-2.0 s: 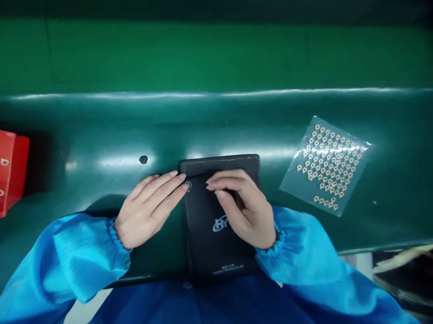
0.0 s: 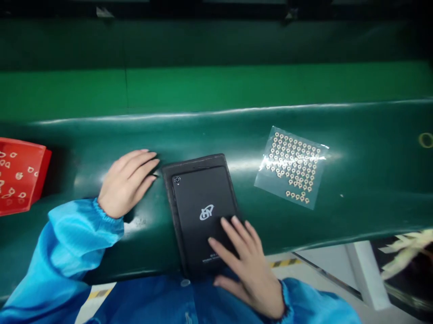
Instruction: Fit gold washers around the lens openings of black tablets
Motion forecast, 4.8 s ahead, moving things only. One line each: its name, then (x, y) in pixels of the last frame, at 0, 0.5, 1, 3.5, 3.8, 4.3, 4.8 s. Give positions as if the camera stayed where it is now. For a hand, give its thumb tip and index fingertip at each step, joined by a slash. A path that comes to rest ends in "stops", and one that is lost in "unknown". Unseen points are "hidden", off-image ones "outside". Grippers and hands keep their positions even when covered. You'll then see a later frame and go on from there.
black tablet with white logo: (206, 218) (186, 70) (399, 2) stops
dark foam pad: (204, 215) (184, 77) (398, 14) stops
black tablet with white logo: hidden hidden hidden (153, 69) (222, 193) (368, 242) (389, 189)
dark foam pad: hidden hidden hidden (143, 66) (200, 179) (121, 174) (178, 212)
small gold-backed lens washer: (177, 179) (162, 42) hidden hidden hidden hidden hidden
left hand: (153, 179)/(159, 161) (141, 173)/(142, 151) (137, 179)/(133, 152) (109, 98)/(104, 80) (167, 205)/(153, 158) (77, 196)/(61, 150) (149, 221)/(144, 200)
right hand: (216, 260)/(213, 234) (196, 125)/(191, 112) (143, 106)/(138, 102) (228, 22)/(189, 84) (237, 208)/(210, 177) (318, 188)/(265, 169) (359, 179)/(278, 152)

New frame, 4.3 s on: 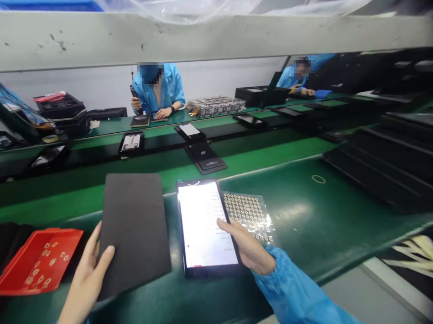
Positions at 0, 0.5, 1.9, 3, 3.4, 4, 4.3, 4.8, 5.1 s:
black tablet with white logo: (207, 227) (205, 210) (169, 260) (174, 270) (175, 269) (174, 269) (174, 270) (180, 272) (185, 267)
dark foam pad: (134, 232) (173, 272) stops
left hand: (117, 239)/(107, 222) (149, 284)/(146, 263) (140, 252)/(162, 243) (150, 250)/(172, 249) (150, 250)/(170, 247) (150, 251)/(169, 246) (148, 254)/(170, 247) (143, 254)/(157, 245) (154, 285)/(152, 248)
right hand: (216, 219)/(207, 217) (225, 212)/(208, 208) unknown

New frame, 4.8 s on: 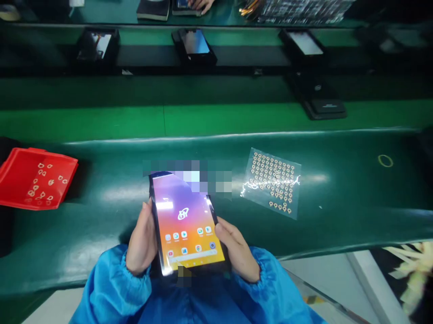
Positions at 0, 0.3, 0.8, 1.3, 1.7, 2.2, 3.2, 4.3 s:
black tablet with white logo: (185, 221) (196, 226) (218, 221) (190, 224) (190, 219) stops
left hand: (147, 201)/(163, 192) (162, 249)/(159, 200) (189, 256)/(194, 225) (158, 229)/(158, 207) (150, 171)/(152, 169) (164, 187)/(167, 181) (166, 181)/(168, 178) (164, 179)/(165, 182)
right hand: (214, 223)/(194, 217) (237, 265)/(201, 222) (215, 210)/(204, 203) (209, 210)/(214, 187) (190, 211)/(188, 196) (193, 210)/(187, 198) (190, 209)/(184, 195) (274, 194)/(262, 191)

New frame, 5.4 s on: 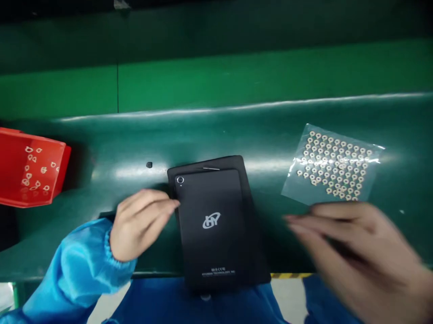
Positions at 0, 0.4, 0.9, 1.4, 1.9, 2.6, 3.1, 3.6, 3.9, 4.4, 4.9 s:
black tablet with white logo: (212, 225) (212, 225) (212, 225) (212, 225) (212, 225) (213, 225) (332, 252) (291, 234) (278, 231) (262, 228) (281, 239)
dark foam pad: (216, 222) (216, 222) (216, 222) (216, 222) (216, 222) (214, 221) (283, 233) (197, 232) (190, 227) (184, 230) (184, 234)
small gold-backed lens washer: (286, 219) (151, 220) (123, 206) (170, 177) (168, 174) (180, 178) hidden hidden hidden hidden hidden
left hand: (167, 207)/(176, 202) (178, 235)/(183, 238) (152, 242)/(150, 257) (135, 211)/(142, 196) (164, 195)/(178, 184) (182, 243)/(175, 210) outside/(401, 264) (168, 216)/(142, 188) (167, 217)/(140, 187) (165, 216)/(148, 192) (160, 230)/(155, 203)
right hand: (292, 225)/(286, 222) (188, 238)/(179, 243) (165, 252)/(170, 271) (185, 175)/(182, 184) (190, 177)/(171, 164) (241, 238)/(251, 204) (326, 243)/(271, 202) (320, 238)/(284, 219) (336, 233)/(277, 205) (358, 220)/(267, 200) outside/(293, 193)

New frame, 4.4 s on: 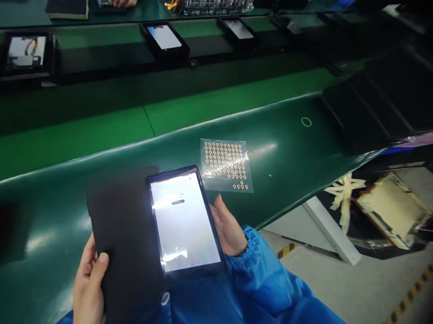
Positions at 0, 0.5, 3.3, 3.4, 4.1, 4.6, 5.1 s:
black tablet with white logo: (185, 222) (185, 225) (136, 99) stops
dark foam pad: (129, 250) (127, 255) (138, 103) stops
black tablet with screen sticker: hidden hidden outside (1, 125) (161, 215) (160, 232) (178, 225)
dark foam pad: hidden hidden outside outside (135, 216) (141, 231) (146, 232)
left hand: (106, 244)/(96, 230) (102, 259)/(105, 238) outside outside (68, 272)/(103, 241) (116, 260)/(116, 236) (129, 251)/(106, 229)
right hand: (216, 195)/(185, 201) (234, 200)/(181, 191) unknown

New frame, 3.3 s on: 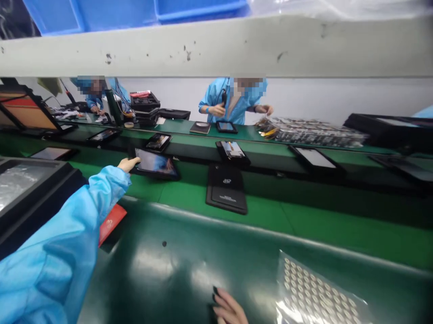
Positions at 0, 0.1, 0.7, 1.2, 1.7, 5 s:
black tablet with screen sticker: (156, 163) (164, 173) (224, 311) outside outside (188, 264)
dark foam pad: (154, 167) (157, 175) (207, 289) (205, 306) (206, 311) (191, 254)
left hand: (141, 154)/(141, 158) (148, 173)/(148, 173) (150, 288)/(164, 283) (176, 315)/(172, 288) (183, 318)/(168, 273) (184, 253)/(187, 254)

